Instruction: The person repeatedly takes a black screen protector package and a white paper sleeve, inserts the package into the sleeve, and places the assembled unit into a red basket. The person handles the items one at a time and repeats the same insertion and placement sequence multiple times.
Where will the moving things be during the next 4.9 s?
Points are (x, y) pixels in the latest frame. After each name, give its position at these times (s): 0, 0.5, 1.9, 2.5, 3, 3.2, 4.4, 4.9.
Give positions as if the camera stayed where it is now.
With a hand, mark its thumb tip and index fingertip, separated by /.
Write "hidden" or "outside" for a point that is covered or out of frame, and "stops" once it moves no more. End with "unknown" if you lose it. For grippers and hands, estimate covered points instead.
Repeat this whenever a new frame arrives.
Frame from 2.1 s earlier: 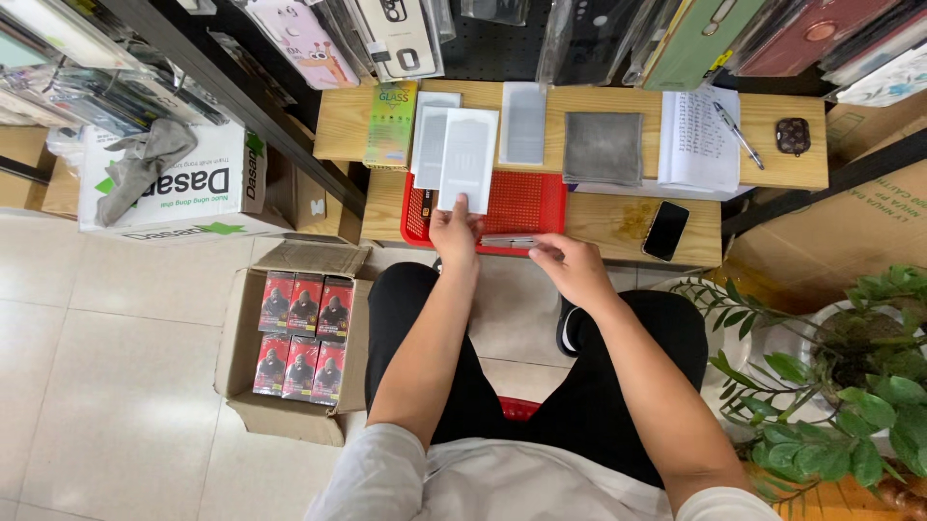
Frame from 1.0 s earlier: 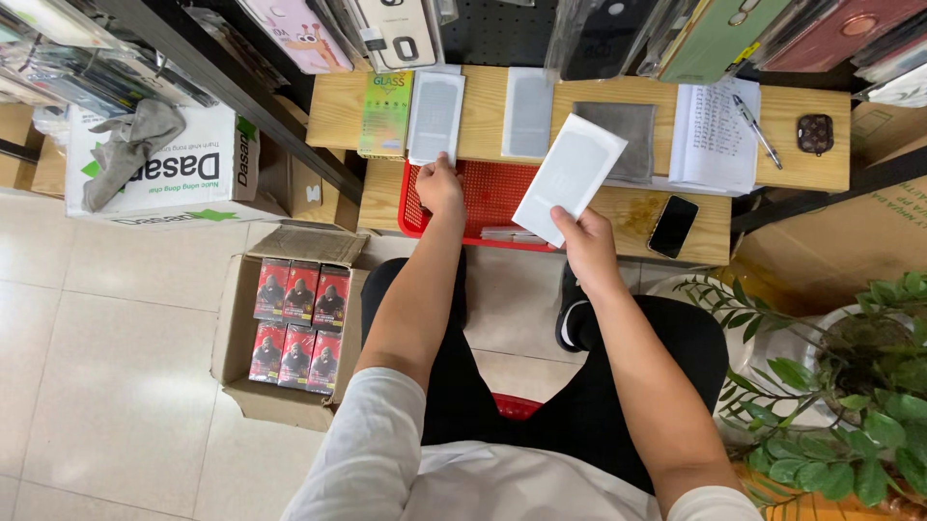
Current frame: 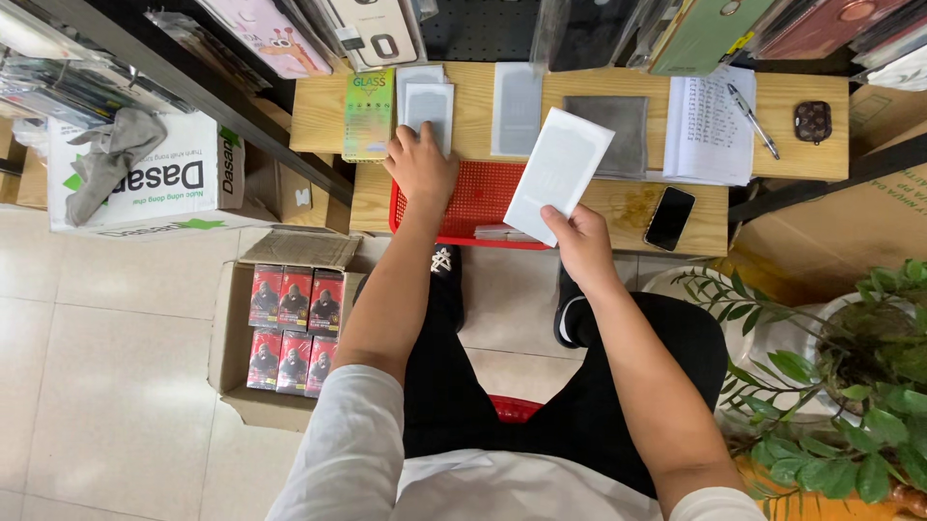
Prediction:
white paper sleeve: (558, 177) (551, 181) (557, 178) (532, 191) (513, 212) (519, 211) (584, 304) (568, 304)
black screen protector: hidden hidden hidden hidden hidden (515, 193) (621, 216) (613, 220)
left hand: (451, 158)/(428, 131) (449, 144)/(429, 123) (441, 148)/(420, 126) (486, 183)/(499, 164) (495, 196)/(522, 178) (505, 195)/(529, 189) (596, 294)/(621, 276) (581, 254)/(621, 270)
right hand: (543, 206)/(540, 217) (537, 210)/(536, 224) (544, 205)/(542, 219) (530, 224)/(524, 235) (519, 242)/(514, 260) (526, 245)/(526, 241) (682, 188)/(641, 150) (680, 179)/(640, 146)

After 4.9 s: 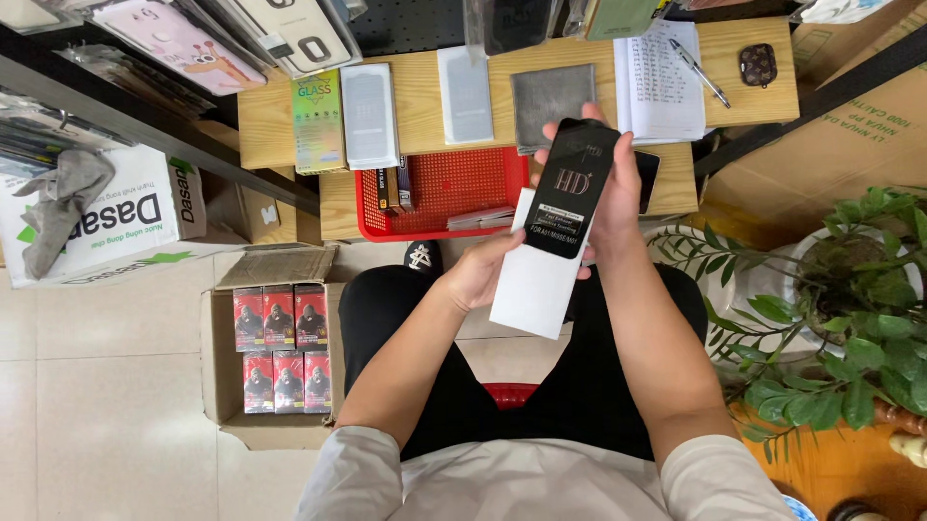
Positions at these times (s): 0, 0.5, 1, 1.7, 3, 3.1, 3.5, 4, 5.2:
white paper sleeve: (533, 278) (512, 255) (497, 240) (460, 215) (448, 211) (448, 211) (491, 230) (494, 228) (452, 192)
black screen protector: (571, 188) (533, 225) (517, 223) (470, 196) (461, 191) (462, 191) (506, 222) (510, 226) (451, 183)
left hand: (538, 226)/(581, 236) (501, 206)/(557, 223) (489, 198)/(547, 217) (439, 176)/(492, 180) (428, 160)/(485, 163) (426, 165)/(483, 166) (482, 191)/(522, 199) (496, 196)/(529, 203) (412, 161)/(482, 157)
right hand: (629, 137)/(586, 109) (577, 168)/(546, 149) (564, 194)/(548, 135) (472, 272)/(451, 225) (472, 312)/(440, 264) (467, 305)/(437, 259) (507, 248)/(479, 199) (535, 215)/(526, 151) (502, 270)/(478, 214)

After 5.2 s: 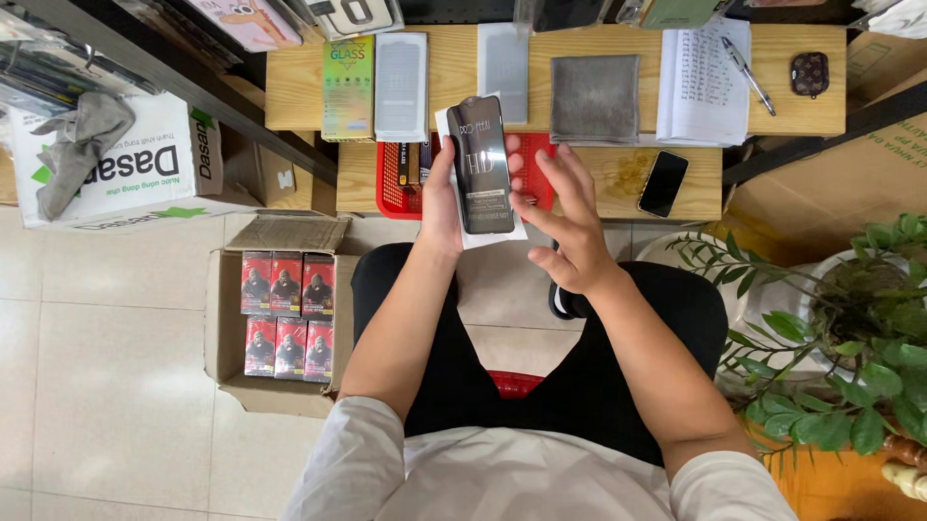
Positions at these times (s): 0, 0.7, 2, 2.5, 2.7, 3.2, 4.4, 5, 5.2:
white paper sleeve: (482, 174) (467, 174) (472, 181) (496, 195) (509, 199) (520, 175) (520, 172) (506, 183) (504, 186)
black screen protector: (482, 165) (477, 158) (492, 167) (518, 201) (530, 209) (530, 206) (563, 199) (581, 196) (581, 194)
left hand: (446, 138)/(517, 141) (433, 125)/(491, 109) (470, 139)/(474, 102) (517, 168)/(510, 117) (546, 201)/(537, 134) (552, 214)/(521, 125) (551, 209)/(511, 123) (519, 178)/(512, 124) (513, 172)/(510, 124)
right hand: (530, 259)/(510, 199) (525, 264)/(508, 212) (522, 281)/(499, 232) (537, 247)/(510, 197) (555, 231)/(532, 177) (560, 214)/(542, 162) (593, 182)/(558, 133) (634, 156)/(588, 120) (632, 155)/(599, 121)

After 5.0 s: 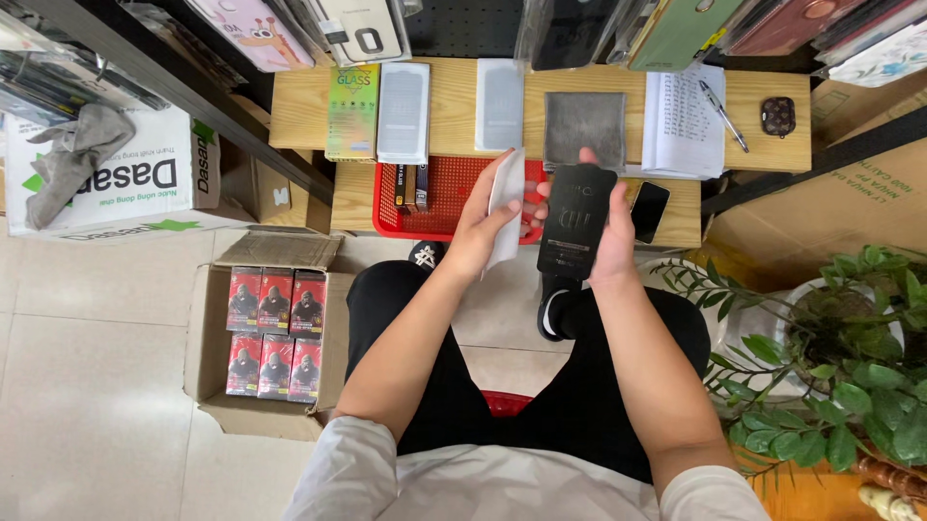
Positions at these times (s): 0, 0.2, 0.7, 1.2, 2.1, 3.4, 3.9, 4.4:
white paper sleeve: (505, 207) (504, 210) (504, 212) (502, 212) (502, 215) (485, 164) (495, 207) (510, 220)
black screen protector: (575, 221) (575, 220) (575, 225) (579, 230) (570, 224) (547, 240) (572, 227) (576, 227)
left hand: (519, 203)/(512, 153) (513, 198)/(511, 153) (507, 189)/(521, 157) (496, 191)/(522, 179) (478, 175)/(545, 181) (527, 185)/(475, 121) (479, 170)/(532, 167) (485, 175)/(549, 189)
right hand: (625, 186)/(582, 152) (623, 186)/(592, 154) (624, 191)/(587, 160) (626, 190)/(585, 164) (620, 196)/(588, 161) (583, 214)/(550, 173) (619, 193)/(591, 150) (629, 198)/(594, 155)

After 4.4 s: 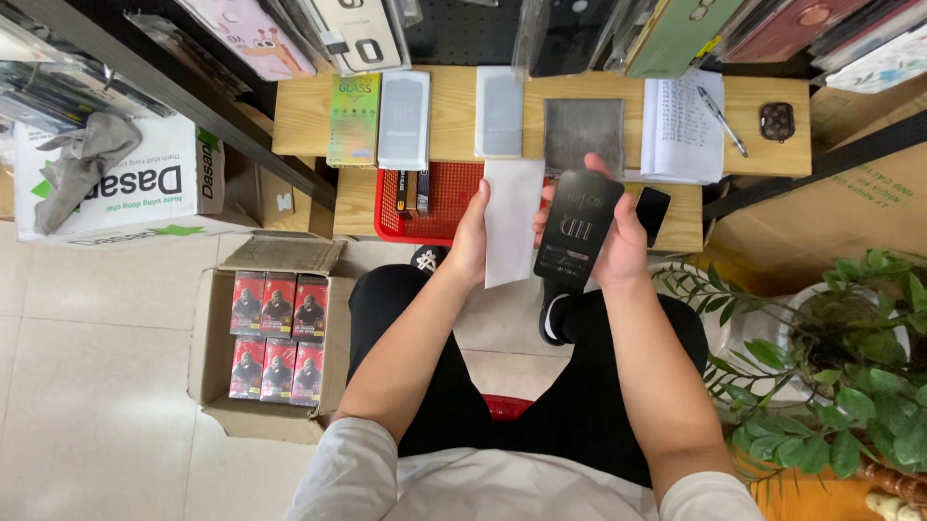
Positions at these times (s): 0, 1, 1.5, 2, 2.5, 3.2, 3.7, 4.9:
white paper sleeve: (511, 221) (542, 206) (476, 211) (497, 241) (499, 236) (511, 247) (511, 242) (525, 203)
black screen protector: (577, 229) (559, 204) (496, 194) (525, 226) (516, 222) (532, 241) (530, 237) (627, 190)
left hand: (486, 177)/(550, 191) (556, 223)/(553, 177) (466, 172)/(525, 170) (501, 197)/(540, 210) (498, 193)/(534, 204) (530, 209)/(555, 229) (520, 209)/(548, 228) (528, 212)/(523, 202)
right hand: (629, 199)/(595, 157) (558, 202)/(576, 162) (486, 297)/(470, 257) (521, 278)/(498, 231) (540, 263)/(531, 197) (558, 242)/(547, 186) (560, 232)/(557, 173) (696, 175)/(662, 144)

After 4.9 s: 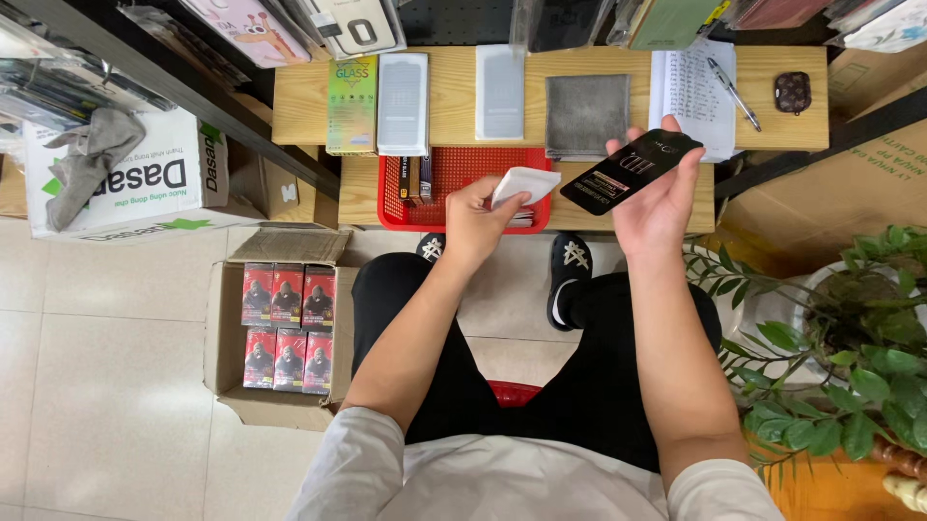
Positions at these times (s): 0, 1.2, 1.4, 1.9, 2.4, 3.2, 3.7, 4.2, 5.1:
white paper sleeve: (524, 187) (520, 195) (511, 176) (543, 183) (539, 179) (533, 178) (532, 185) (537, 185) (525, 177)
left hand: (528, 196)/(522, 186) (520, 178)/(518, 171) (481, 161)/(474, 150) (530, 189)/(503, 170) (512, 177)/(510, 166) (459, 154)/(488, 152) (518, 189)/(505, 168) (522, 193)/(498, 177) (483, 174)/(485, 162)
right hand: (701, 152)/(666, 121) (536, 203)/(549, 171) (536, 204)/(548, 207) (539, 189)/(582, 178) (565, 181)/(575, 169) (557, 185)/(565, 186) (539, 193)/(575, 169) (531, 193)/(580, 185) (558, 187)/(557, 179)

